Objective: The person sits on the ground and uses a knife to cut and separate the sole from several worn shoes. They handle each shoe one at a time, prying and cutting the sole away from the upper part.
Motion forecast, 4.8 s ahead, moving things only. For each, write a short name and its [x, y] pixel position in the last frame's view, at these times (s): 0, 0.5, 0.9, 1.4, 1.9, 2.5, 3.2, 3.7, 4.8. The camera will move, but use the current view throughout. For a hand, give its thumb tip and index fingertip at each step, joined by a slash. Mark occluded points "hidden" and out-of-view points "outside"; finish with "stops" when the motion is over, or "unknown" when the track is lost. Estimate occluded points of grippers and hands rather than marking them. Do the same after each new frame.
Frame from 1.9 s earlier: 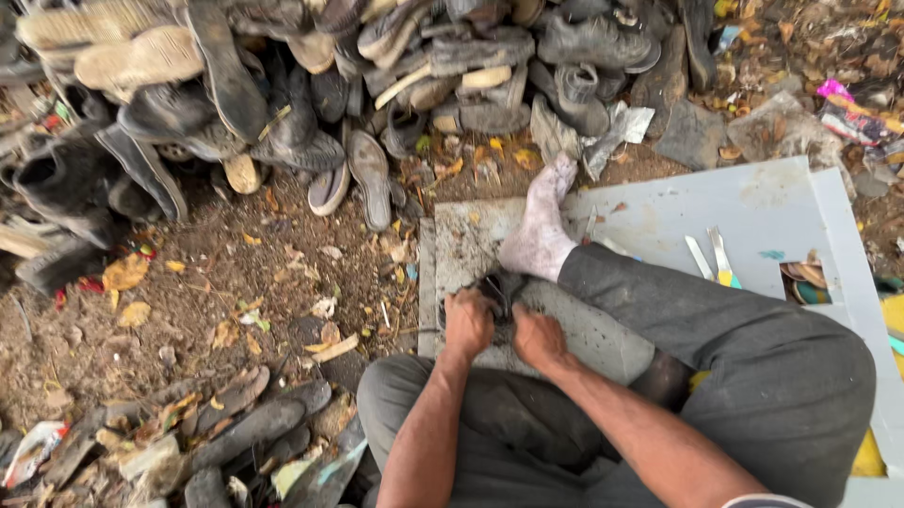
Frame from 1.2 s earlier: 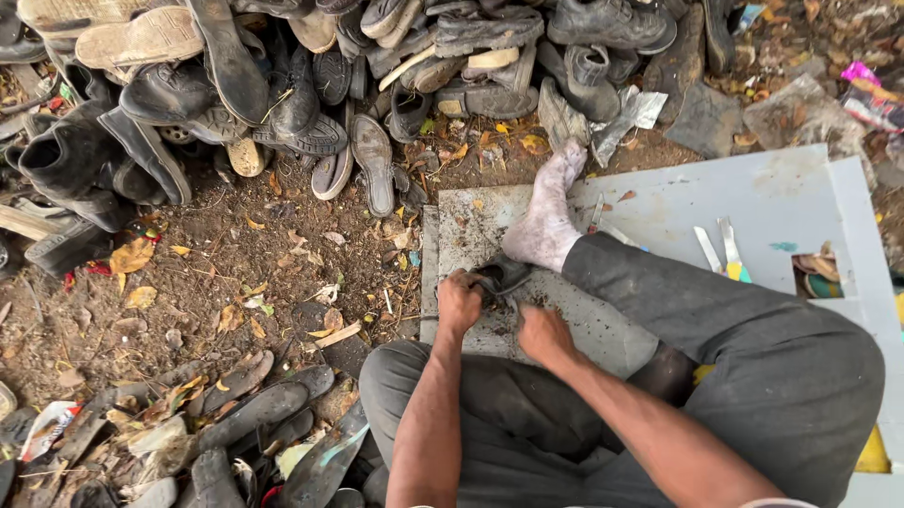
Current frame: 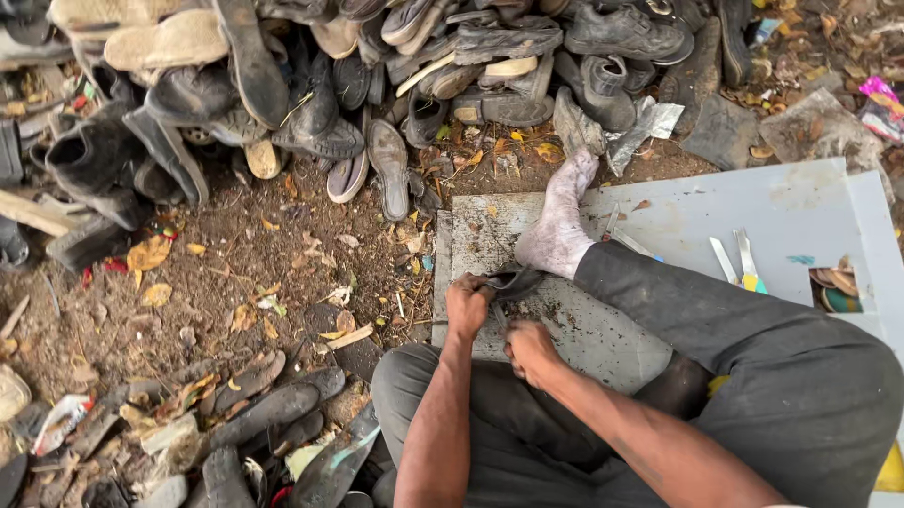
black shoe sole: [510, 285] [514, 283] [521, 290] [529, 288] [552, 304] [579, 315] [522, 305] [481, 301] [474, 306]
red-handled knife: [508, 325] hidden hidden hidden [548, 355] [561, 335] [575, 315] [542, 308] [526, 323]
left hand: [487, 292]/[490, 283] [492, 288]/[490, 280] [521, 300]/[512, 292] [524, 305]/[513, 303] [554, 300]/[546, 309] [574, 301]/[565, 301] [554, 316]/[557, 312] [528, 292]/[522, 287] [506, 272]/[504, 269]
right hand: [505, 331]/[501, 332] [506, 324]/[496, 328] [523, 318]/[517, 320] [526, 335]/[523, 334] [555, 359]/[550, 355] [569, 374]/[558, 375] [569, 332]/[570, 341] [539, 308]/[545, 312] [524, 314]/[525, 309]

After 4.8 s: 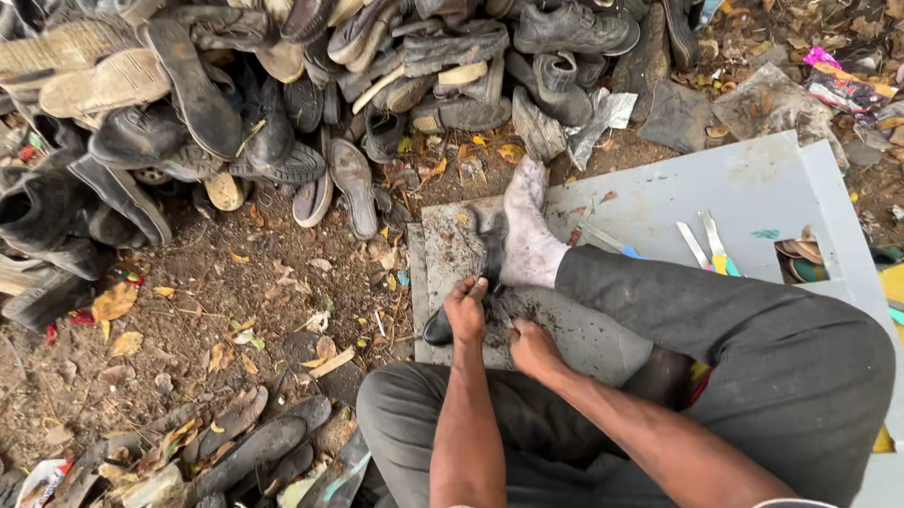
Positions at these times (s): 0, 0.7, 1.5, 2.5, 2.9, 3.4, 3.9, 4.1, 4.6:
black shoe sole: [455, 313] [457, 295] [471, 274] [482, 270] [483, 287] [498, 298] [514, 316] stops
red-handled knife: [508, 325] [500, 319] [506, 347] [516, 323] [511, 321] [522, 359] [526, 356] [528, 355] [520, 345]
left hand: [483, 276]/[481, 273] [468, 272]/[466, 270] [483, 250]/[480, 251] [485, 274]/[480, 276] [493, 319]/[487, 304] [510, 306]/[500, 301] [516, 299]/[513, 300] [515, 297]/[508, 296] [506, 293]/[505, 288]
right hand: [506, 316]/[507, 311] [506, 329]/[509, 332] [521, 354]/[516, 351] [516, 325]/[519, 325] [514, 329]/[519, 329] [521, 352]/[523, 357] [525, 368]/[522, 376] [522, 354]/[518, 360] [522, 367]/[511, 359]

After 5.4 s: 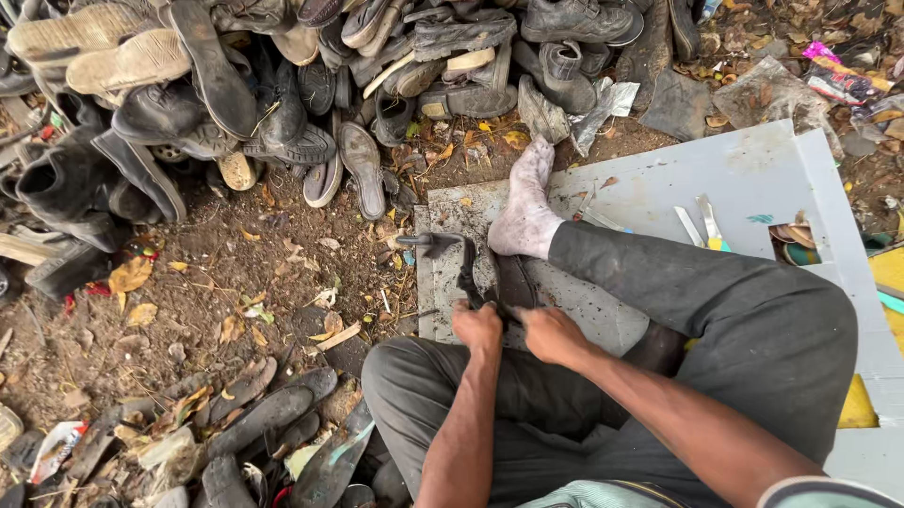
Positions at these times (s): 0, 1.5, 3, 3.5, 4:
black shoe sole: [514, 285] [514, 285] outside hidden hidden
black shoe upper strip: [468, 271] [369, 307] hidden hidden hidden
red-handled knife: [508, 310] [527, 294] [532, 292] [528, 305] [205, 233]
left hand: [491, 305]/[479, 307] [365, 347]/[361, 349] outside/[14, 388] [183, 357]/[161, 361] [161, 386]/[145, 394]
right hand: [537, 328]/[520, 308] [540, 307]/[532, 294] [540, 300]/[535, 289] [515, 306]/[522, 283] [195, 242]/[209, 229]

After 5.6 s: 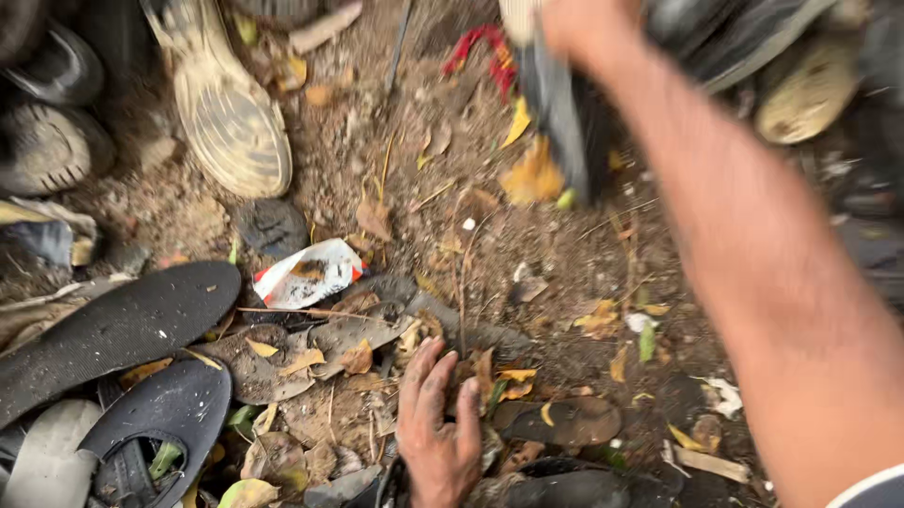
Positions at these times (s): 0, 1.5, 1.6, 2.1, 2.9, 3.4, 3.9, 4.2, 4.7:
red-handled knife: hidden [769, 225] outside [791, 165] outside outside outside outside [849, 26]
dusty black lace-up shoe: hidden [855, 373] outside stops
small gray shoe: hidden hidden [808, 165] [779, 142] [788, 276] stops
left hand: [466, 374]/[448, 349] [457, 394]/[445, 373] [457, 400]/[445, 378] [467, 396]/[453, 376] [443, 389]/[429, 372] [437, 391]/[424, 377] [434, 396]/[424, 379] [432, 403]/[420, 387] [438, 402]/[427, 388]
right hand: [553, 32]/[576, 21] [810, 246]/[830, 246] outside [796, 178]/[833, 117] outside outside outside outside outside

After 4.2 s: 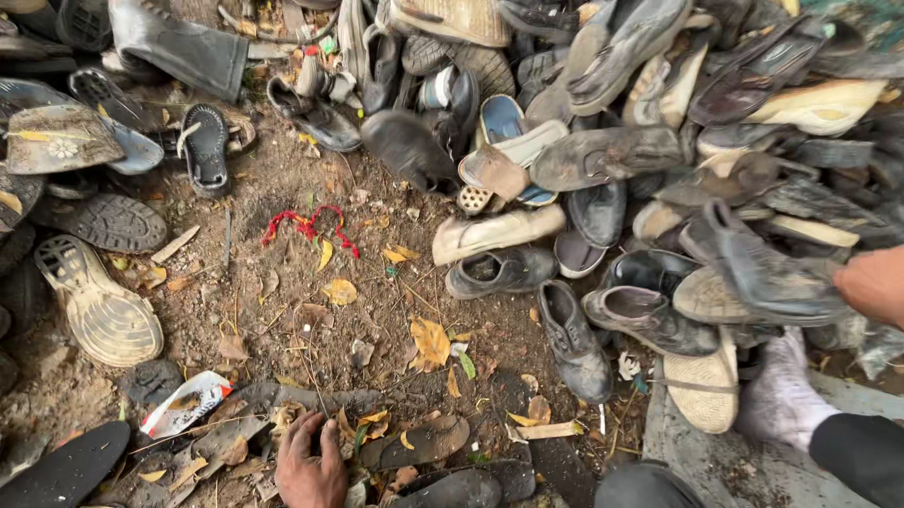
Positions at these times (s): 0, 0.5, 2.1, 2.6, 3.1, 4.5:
red-handled knife: [559, 194] [473, 148] [401, 171] [440, 194] [838, 212] hidden
beige sandal with brown strap: [511, 158] [518, 169] hidden hidden hidden [831, 312]
black leather loafer: [410, 148] [410, 148] [381, 172] [410, 216] [762, 222] [682, 269]
dark sandal with cream edge: hidden hidden [448, 134] [452, 165] [878, 176] [777, 253]
left hand: [328, 421]/[318, 416] [337, 427]/[327, 423] [344, 425]/[334, 420] [331, 415]/[323, 408] [268, 413]/[262, 412] unknown
right hand: [837, 268]/[807, 249] [498, 152]/[502, 145] [426, 201]/[394, 139] [472, 193]/[468, 192] [885, 241]/[872, 205] outside

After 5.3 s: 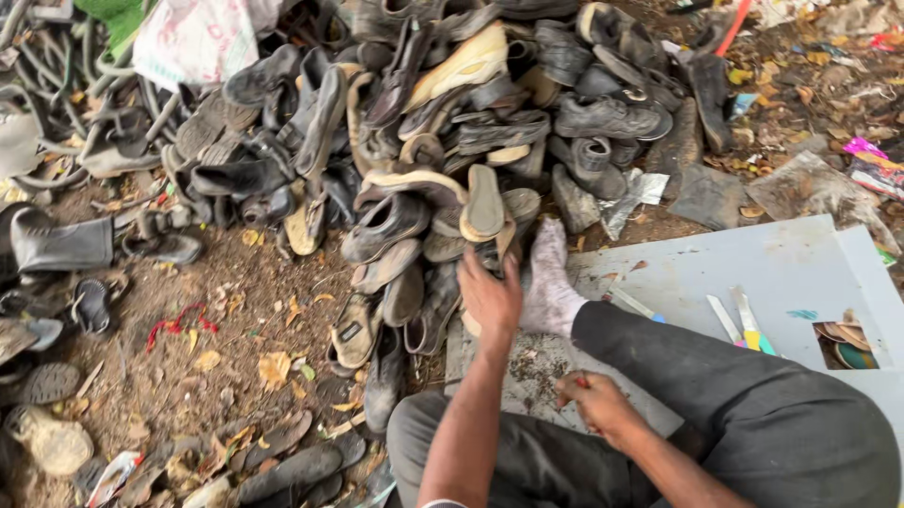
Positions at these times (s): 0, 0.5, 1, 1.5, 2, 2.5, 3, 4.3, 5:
red-handled knife: [579, 382] [592, 356] [578, 374] [564, 393] stops
beige sandal with brown strap: [483, 205] [484, 314] [527, 362] [496, 357] [503, 355] [511, 392] [525, 367] [516, 359] [493, 348]
left hand: [504, 260]/[466, 252] [462, 343]/[446, 331] [532, 378]/[519, 355] [497, 366]/[493, 344] [507, 366]/[506, 346] [483, 362]/[485, 356] [480, 351]/[459, 337] [507, 342]/[503, 324] [474, 331]/[495, 320]
right hand: [561, 386]/[561, 398] [565, 366]/[561, 363] [546, 371]/[539, 350] [513, 347]/[495, 332] [535, 347]/[521, 336] [511, 403]/[521, 371] [564, 365]/[555, 382] [559, 364]/[562, 360] [501, 423]/[496, 393]

